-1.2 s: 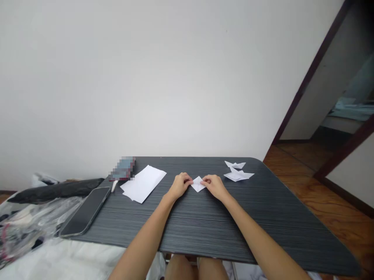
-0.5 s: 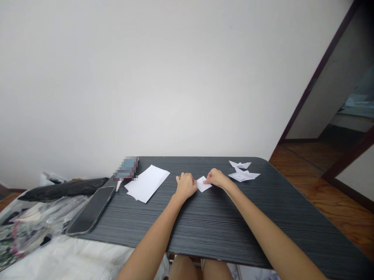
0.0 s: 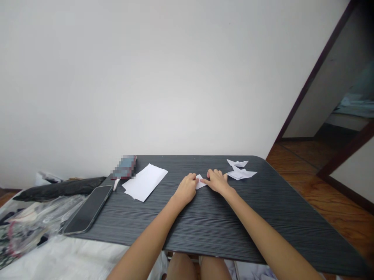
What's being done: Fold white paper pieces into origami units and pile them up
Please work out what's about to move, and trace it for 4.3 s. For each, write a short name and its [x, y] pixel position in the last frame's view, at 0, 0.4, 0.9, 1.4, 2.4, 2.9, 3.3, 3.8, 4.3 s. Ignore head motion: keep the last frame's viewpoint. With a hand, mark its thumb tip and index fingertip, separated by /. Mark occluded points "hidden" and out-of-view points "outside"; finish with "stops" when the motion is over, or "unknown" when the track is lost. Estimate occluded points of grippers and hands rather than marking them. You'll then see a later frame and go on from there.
white origami paper boat: [200, 182] [199, 181] [198, 181] [199, 182] [199, 180] [198, 179] [198, 174] [197, 176] [197, 177]
left hand: [195, 183]/[200, 185] [195, 180]/[195, 183] [197, 177]/[198, 178] [195, 185]/[196, 189] [191, 181]/[195, 184] [197, 182]/[196, 184] [197, 178]/[199, 179] [196, 176]/[197, 171] [196, 175]/[195, 173]
right hand: [202, 178]/[208, 178] [201, 180]/[201, 177] [200, 177]/[200, 177] [205, 185]/[202, 188] [204, 179]/[200, 175] [206, 176]/[204, 175] [199, 177]/[198, 180] [200, 177]/[196, 176] [201, 176]/[197, 174]

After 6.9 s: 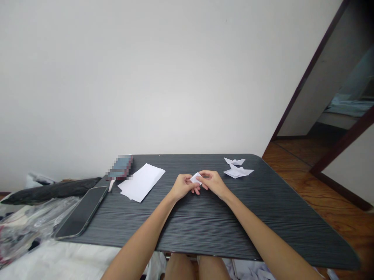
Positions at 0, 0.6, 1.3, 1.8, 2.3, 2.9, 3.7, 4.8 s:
left hand: [202, 184]/[200, 185] [198, 179]/[198, 175] [190, 174]/[196, 170] [195, 182]/[199, 175] [194, 181]/[198, 172] [192, 177]/[194, 173] [195, 185]/[198, 176] [197, 185]/[200, 177]
right hand: [197, 177]/[197, 178] [198, 175]/[195, 179] [202, 171]/[199, 173] [200, 184]/[198, 178] [200, 181]/[197, 175] [199, 178]/[193, 171] [201, 184]/[197, 177] [202, 182]/[199, 181]

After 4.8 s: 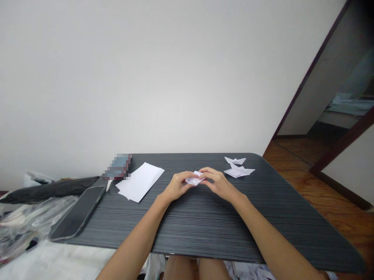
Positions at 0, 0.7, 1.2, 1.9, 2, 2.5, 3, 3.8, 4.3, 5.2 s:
left hand: [196, 185]/[199, 177] [194, 181]/[196, 176] [194, 180]/[195, 179] [194, 178]/[194, 174] [194, 178]/[193, 166] [195, 180]/[194, 169] [196, 179]/[195, 168] [197, 182]/[197, 173] [195, 178]/[195, 174] [193, 175]/[195, 174]
right hand: [202, 181]/[198, 181] [202, 179]/[200, 180] [201, 179]/[201, 181] [201, 178]/[203, 180] [200, 179]/[203, 181] [201, 176]/[201, 176] [201, 178]/[198, 173] [200, 181]/[195, 179] [200, 179]/[199, 172] [202, 175]/[201, 174]

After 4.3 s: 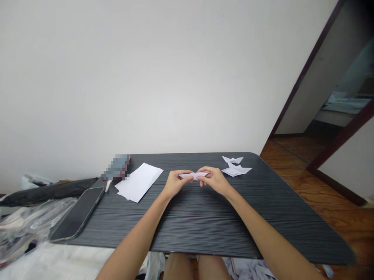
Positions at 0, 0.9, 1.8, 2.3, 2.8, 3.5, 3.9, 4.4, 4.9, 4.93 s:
white origami paper boat: [194, 176] [194, 176] [193, 180] [194, 180] [195, 178] [195, 180] [212, 167] [217, 173] [219, 167] [220, 167]
left hand: [193, 178]/[193, 173] [191, 175]/[194, 173] [193, 176]/[195, 182] [193, 181]/[193, 179] [183, 171]/[188, 177] [188, 175]/[189, 183] [170, 170]/[171, 166] [156, 172]/[149, 168] [146, 173]/[144, 160] [146, 172]/[144, 159]
right hand: [197, 178]/[197, 172] [200, 174]/[199, 174] [196, 179]/[195, 183] [197, 185]/[195, 185] [203, 179]/[195, 177] [201, 186]/[192, 171] [217, 170]/[210, 166] [226, 163]/[220, 161] [224, 170]/[219, 165] [225, 169]/[220, 165]

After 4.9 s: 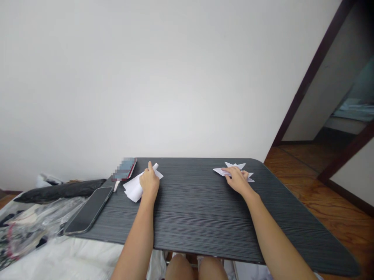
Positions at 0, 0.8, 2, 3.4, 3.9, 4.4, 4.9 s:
white paper sheet: [142, 182] [186, 173] [204, 168] [201, 183] [200, 185] [194, 174] [197, 187]
white paper sheet: hidden [181, 176] [155, 176] stops
left hand: [152, 174]/[150, 162] [179, 167]/[178, 161] [163, 181]/[163, 180] [192, 181]/[195, 176] [188, 179]/[192, 177] [191, 178]/[193, 175] [189, 171]/[196, 172]
right hand: [227, 174]/[222, 170] [198, 180]/[196, 170] [211, 169]/[208, 174] [207, 178]/[203, 176] [208, 179]/[203, 176] [213, 171]/[208, 161] [206, 177]/[204, 179]

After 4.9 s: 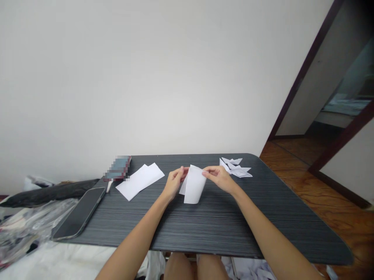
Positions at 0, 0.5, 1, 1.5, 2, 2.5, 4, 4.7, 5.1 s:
white paper sheet: [193, 184] [196, 190] [197, 189] [196, 188] [196, 187] [191, 185] [188, 179] [195, 182] [192, 175]
left hand: [185, 168]/[192, 169] [189, 175]/[191, 171] [190, 175]/[190, 169] [188, 174]/[189, 172] [188, 173]/[189, 172] [184, 171]/[185, 170] [180, 167]/[181, 165] [185, 178]/[188, 180] [191, 177]/[193, 171]
right hand: [203, 174]/[201, 176] [201, 176]/[199, 179] [201, 175]/[200, 178] [200, 175]/[197, 170] [201, 170]/[198, 175] [196, 183]/[194, 185] [194, 179]/[192, 182] [202, 175]/[198, 177] [204, 173]/[197, 166]

